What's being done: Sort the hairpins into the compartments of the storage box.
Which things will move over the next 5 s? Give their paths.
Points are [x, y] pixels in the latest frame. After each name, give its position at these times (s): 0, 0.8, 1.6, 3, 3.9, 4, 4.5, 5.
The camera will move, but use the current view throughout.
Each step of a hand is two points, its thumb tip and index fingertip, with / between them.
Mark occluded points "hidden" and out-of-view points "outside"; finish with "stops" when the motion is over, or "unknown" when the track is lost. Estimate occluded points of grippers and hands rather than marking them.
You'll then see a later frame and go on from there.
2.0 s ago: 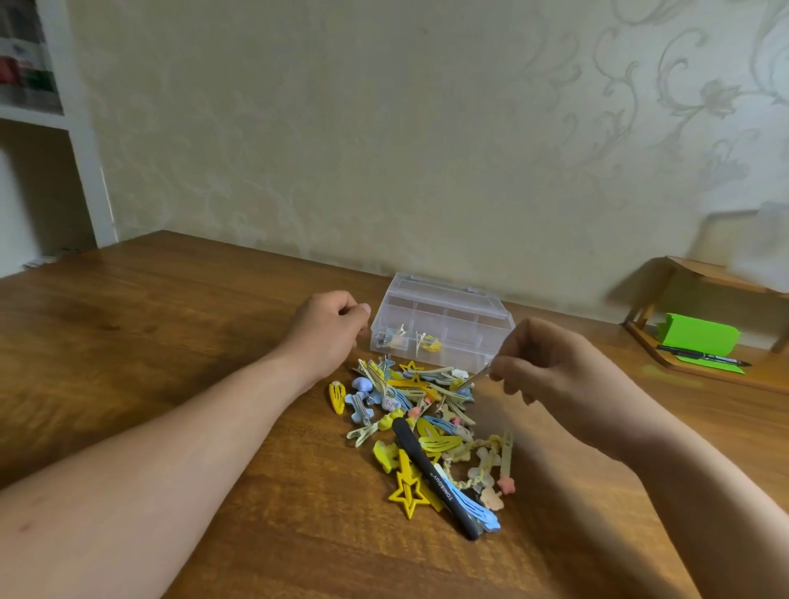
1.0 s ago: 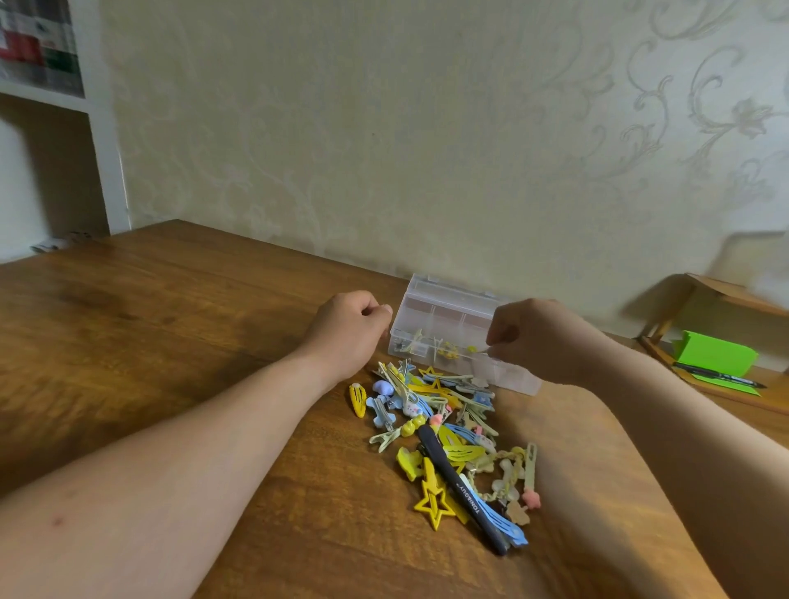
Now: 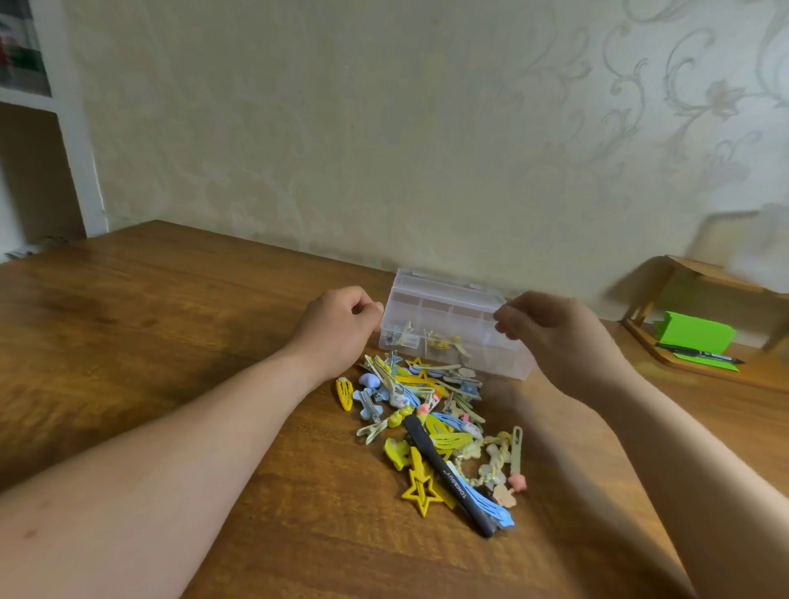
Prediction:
pale green hair clip: hidden hidden [484, 414] [477, 349] [472, 353] stops
pale hair clip with pink flower: [517, 459] [517, 459] [517, 459] [517, 459] [517, 459] [519, 465] [535, 437] [528, 459]
right hand: [505, 309]/[498, 321] [467, 416]/[480, 414] [486, 410]/[490, 412] [486, 341]/[489, 346] [514, 432]/[513, 421] [520, 436]/[519, 429] [554, 429]/[553, 419] [537, 453]/[530, 445]

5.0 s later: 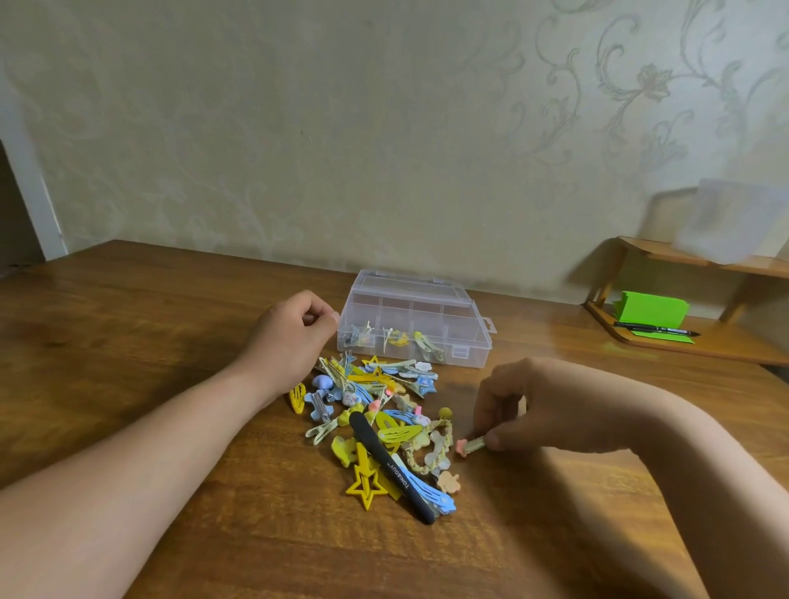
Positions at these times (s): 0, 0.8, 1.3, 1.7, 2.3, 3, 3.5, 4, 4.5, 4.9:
pale hair clip with pink flower: [475, 445] [455, 318] [455, 345] [456, 346] [455, 340] stops
yellow-green snap clip: [401, 433] [401, 433] [401, 433] [401, 433] [401, 433] [401, 433] [401, 433] [400, 438] [467, 319] [462, 333]
right hand: [484, 439]/[478, 431] [457, 318]/[467, 327] [458, 339]/[472, 343] [456, 337]/[474, 337] [455, 335]/[475, 335] [445, 389]/[442, 394] [420, 402]/[422, 408] [393, 429]/[388, 425] [462, 310]/[465, 307] [473, 321]/[466, 326]

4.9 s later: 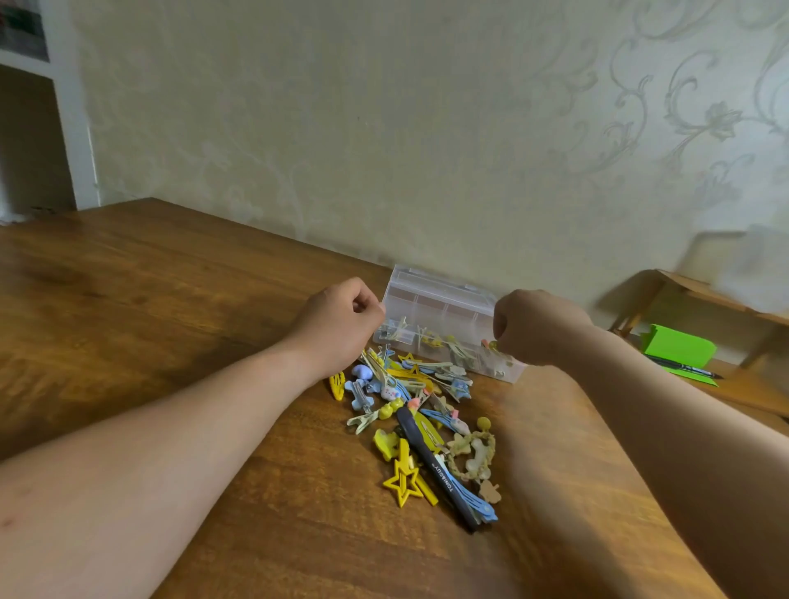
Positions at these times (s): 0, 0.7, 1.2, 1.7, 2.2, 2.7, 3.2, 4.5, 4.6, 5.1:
yellow-green snap clip: [497, 342] [497, 310] [491, 330] [490, 333] stops
yellow-green snap clip: [428, 431] [428, 431] [428, 431] [428, 431] [429, 436] [437, 413] [491, 361] [498, 331] [499, 338] [499, 338]
left hand: [379, 303]/[380, 313] [380, 304]/[379, 313] [380, 303]/[380, 312] [380, 301]/[380, 312] [380, 303]/[380, 312] [378, 303]/[380, 313] [378, 304]/[380, 315] [380, 302]/[381, 313] [381, 302]/[381, 312] [431, 325]/[416, 340]
right hand: [512, 332]/[504, 336] [506, 309]/[502, 304] [495, 329]/[499, 322] [473, 352]/[474, 359] [419, 414]/[438, 423] [436, 416]/[453, 433] [499, 361]/[498, 371] [496, 322]/[499, 320] [490, 320]/[499, 317] [488, 366]/[494, 382]

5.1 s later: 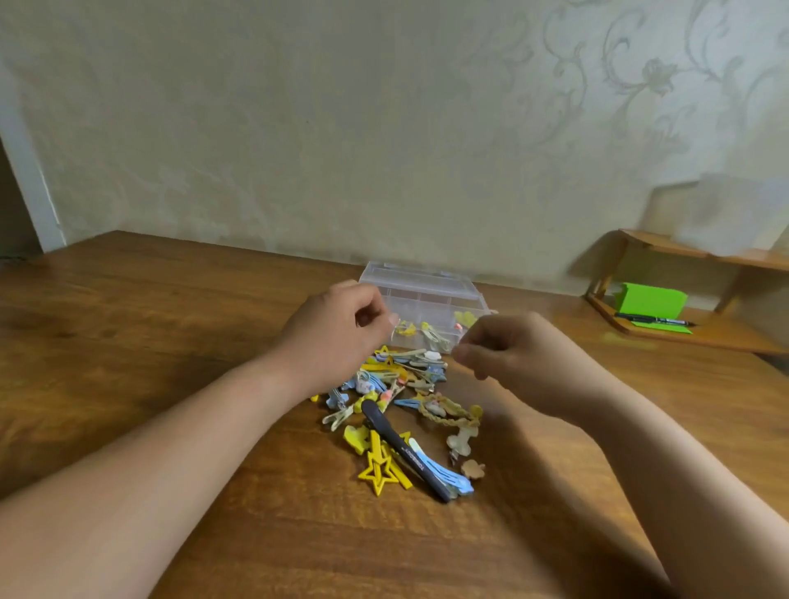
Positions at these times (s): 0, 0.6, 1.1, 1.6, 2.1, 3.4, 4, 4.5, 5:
light blue hair clip: [409, 403] [409, 403] [453, 397] [476, 301] [469, 331] [474, 338] stops
white bone-shaped hair clip: [461, 441] [461, 441] [461, 441] [461, 441] [461, 441] [469, 442] [461, 357] [448, 303] [474, 327]
cream braided hair tie: [446, 411] [483, 406] [487, 402] [500, 418] stops
left hand: [395, 316]/[382, 332] [428, 403]/[425, 389] [470, 397]/[451, 396] [472, 295]/[445, 312] [476, 321]/[461, 322] [475, 449]/[463, 431] [458, 363]/[474, 338] [460, 286]/[455, 287] [473, 311]/[471, 315]
right hand: [454, 347]/[461, 361] [472, 395]/[478, 391] [482, 393]/[480, 386] [504, 339]/[498, 362] [515, 326]/[503, 347] [495, 327]/[491, 358] [494, 327]/[490, 361] [501, 324]/[493, 355] [525, 311]/[509, 337]

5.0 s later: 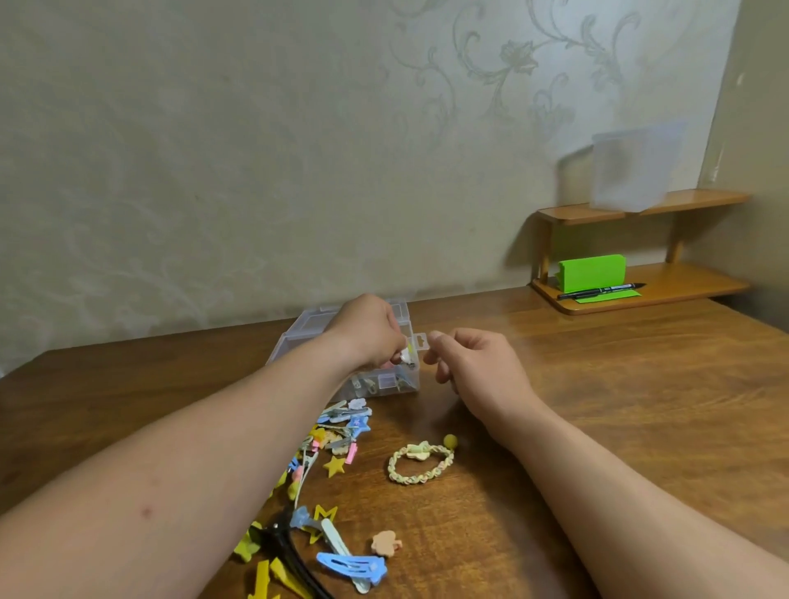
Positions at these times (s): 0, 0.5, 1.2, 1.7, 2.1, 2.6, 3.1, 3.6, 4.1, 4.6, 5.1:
small peach hair clip: [386, 543] [386, 543] [386, 543] [387, 543] [364, 427] [346, 341] [380, 320] [368, 346] [368, 353] stops
blue star snap clip: [353, 566] [353, 566] [353, 566] [353, 566] [353, 566] [353, 566] [353, 566] [353, 566] [353, 566] [353, 566] [371, 537]
left hand: [398, 340]/[396, 346] [393, 330]/[386, 338] [358, 464]/[348, 469] [410, 585]/[402, 531] [389, 493]/[380, 513] [347, 323]/[344, 337] [379, 310]/[377, 311] [369, 341]/[359, 336] [356, 308]/[358, 318] [373, 487]/[360, 496] [377, 543]/[360, 533]
right hand: [434, 332]/[426, 364] [432, 332]/[425, 363] [427, 340]/[423, 369] [422, 339]/[420, 370] [422, 337]/[421, 370] [425, 338]/[420, 371] [426, 338]/[420, 370] [424, 338]/[419, 370] [423, 338]/[419, 370] [417, 342]/[416, 373] [417, 344]/[416, 374]

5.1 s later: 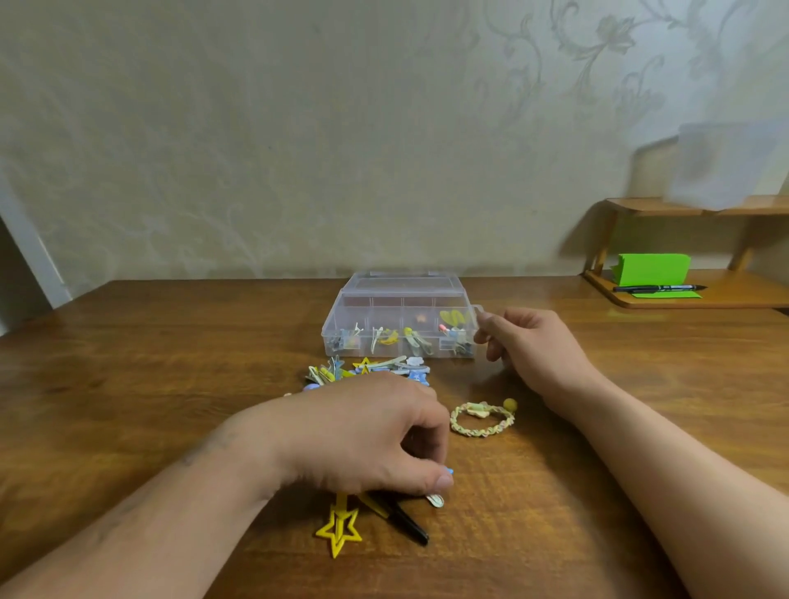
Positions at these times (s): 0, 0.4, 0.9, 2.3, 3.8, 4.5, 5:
blue star snap clip: [441, 473] [425, 369] [417, 310] hidden [417, 313] stops
left hand: [448, 479]/[429, 469] [423, 373]/[417, 383] [415, 323]/[417, 326] [407, 307]/[401, 306] [419, 402]/[403, 401] [419, 407]/[410, 392] [410, 401]/[409, 400]

